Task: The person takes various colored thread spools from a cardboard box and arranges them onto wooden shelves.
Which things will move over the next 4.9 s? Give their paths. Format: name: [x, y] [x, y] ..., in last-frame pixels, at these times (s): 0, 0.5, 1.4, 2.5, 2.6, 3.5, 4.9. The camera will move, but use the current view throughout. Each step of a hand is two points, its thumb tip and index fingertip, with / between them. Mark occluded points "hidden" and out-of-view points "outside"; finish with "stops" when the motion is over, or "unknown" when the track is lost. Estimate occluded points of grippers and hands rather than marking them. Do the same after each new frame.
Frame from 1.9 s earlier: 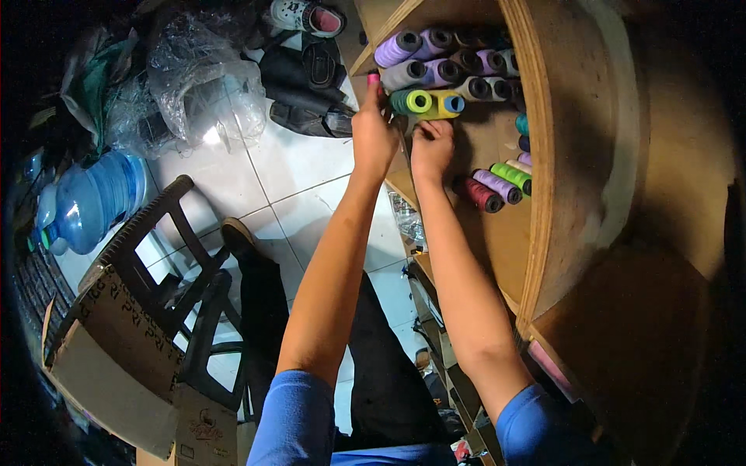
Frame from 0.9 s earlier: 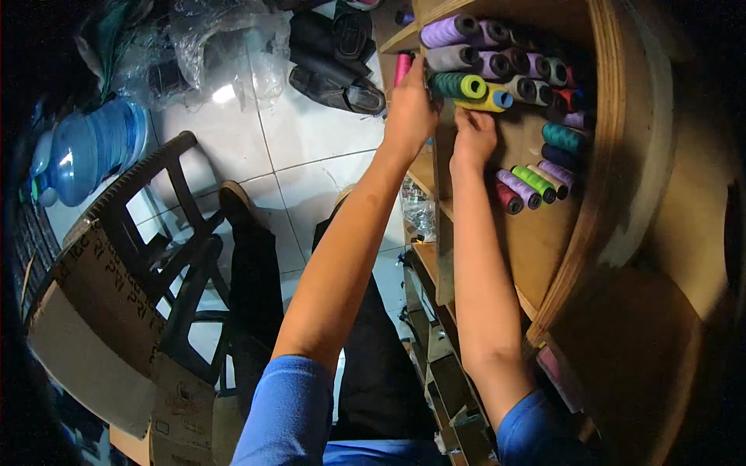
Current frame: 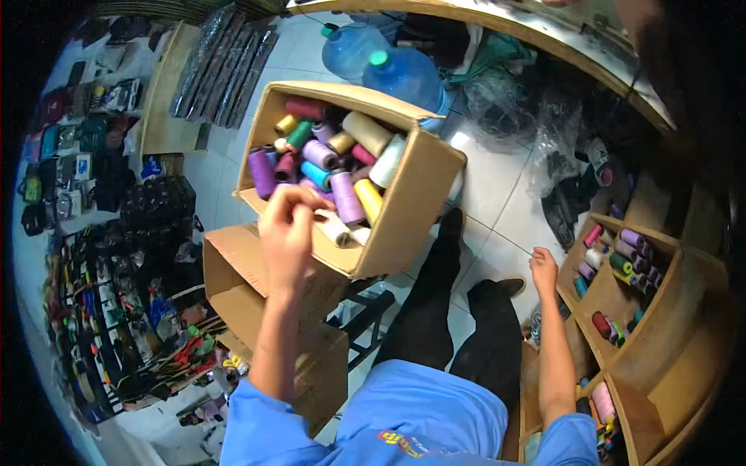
light lavender thread spool: [321, 155] [308, 161] [434, 167] [489, 166] [488, 167] [476, 202] [639, 303]
lilac purple thread spool: [346, 198] [346, 198] [346, 198] [346, 198] [346, 198] [346, 198] [579, 289]
left hand: [313, 202]/[318, 200] [304, 167]/[317, 146] [391, 162]/[392, 116] [465, 189]/[464, 128] [464, 192]/[464, 131] [445, 209]/[437, 159] [571, 301]/[590, 266]
right hand: [529, 253]/[531, 244] [497, 246]/[499, 236] [429, 202]/[451, 145] [546, 147]/[550, 138] [523, 158]/[525, 140] [474, 228]/[499, 162] [641, 301]/[649, 317]

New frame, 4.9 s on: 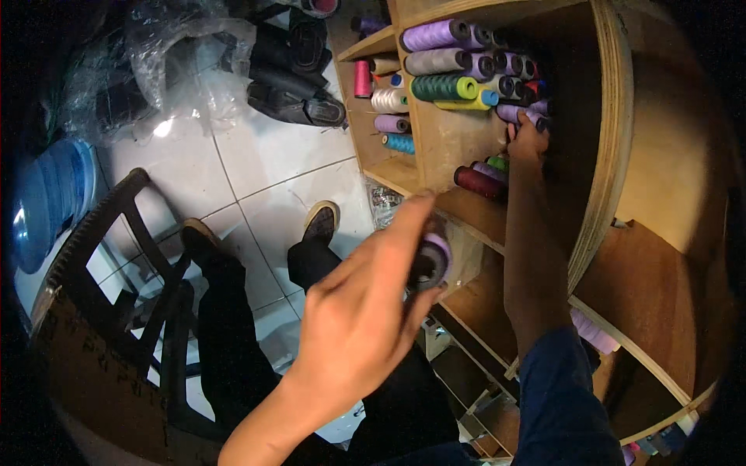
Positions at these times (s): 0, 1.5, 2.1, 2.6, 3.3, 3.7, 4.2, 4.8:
lilac purple thread spool: [429, 259] [449, 175] [512, 138] [514, 135] [557, 189] [557, 189] [557, 189] hidden
left hand: [431, 291]/[418, 196] [413, 221]/[399, 134] [300, 257]/[281, 197] [306, 238]/[292, 180] unknown
right hand: [517, 108]/[540, 117] [440, 187]/[457, 160] [517, 133]/[523, 132] [513, 125]/[522, 125] [269, 315]/[253, 286] [244, 247]/[212, 224] [197, 284]/[177, 254] unknown

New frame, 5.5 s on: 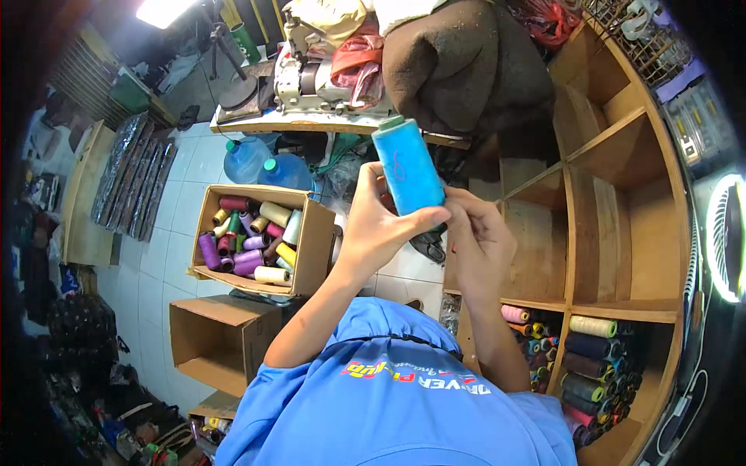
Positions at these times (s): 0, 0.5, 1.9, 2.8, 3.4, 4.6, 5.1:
bright blue thread spool: [408, 168] [413, 167] [369, 183] [325, 183] [299, 178] [412, 170] [420, 198]
left hand: [447, 209]/[400, 165] [446, 201]/[399, 159] [361, 203]/[378, 150] [289, 212]/[367, 134] [252, 198]/[350, 136] [383, 171]/[404, 169] [371, 178]/[438, 208]
right hand: [448, 207]/[448, 198] [467, 153]/[471, 138] [458, 193]/[460, 186] [463, 191]/[465, 179] [409, 204]/[395, 208] [434, 183]/[424, 196] [433, 223]/[416, 151]

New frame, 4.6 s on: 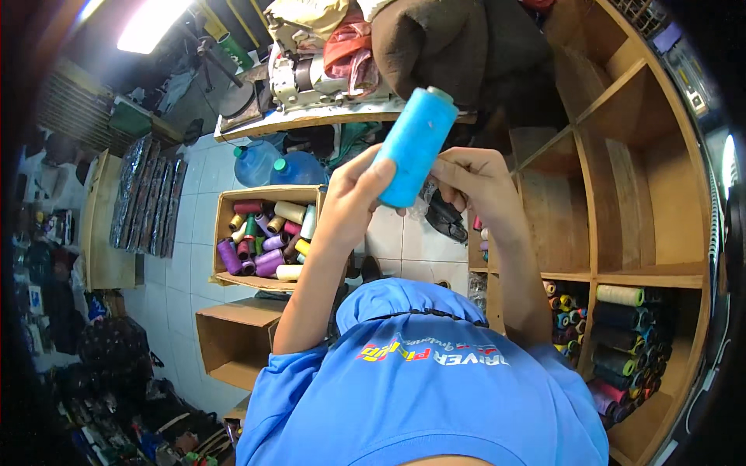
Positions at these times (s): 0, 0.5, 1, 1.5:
bright blue thread spool: [414, 148] [426, 176] [444, 154] [444, 149]
left hand: [383, 153]/[407, 148] [373, 161]/[444, 183] [432, 187]/[432, 174] [438, 185]/[431, 169]
right hand: [438, 158]/[430, 174] [440, 199]/[415, 128] [458, 167]/[454, 126] [459, 148]/[447, 131]

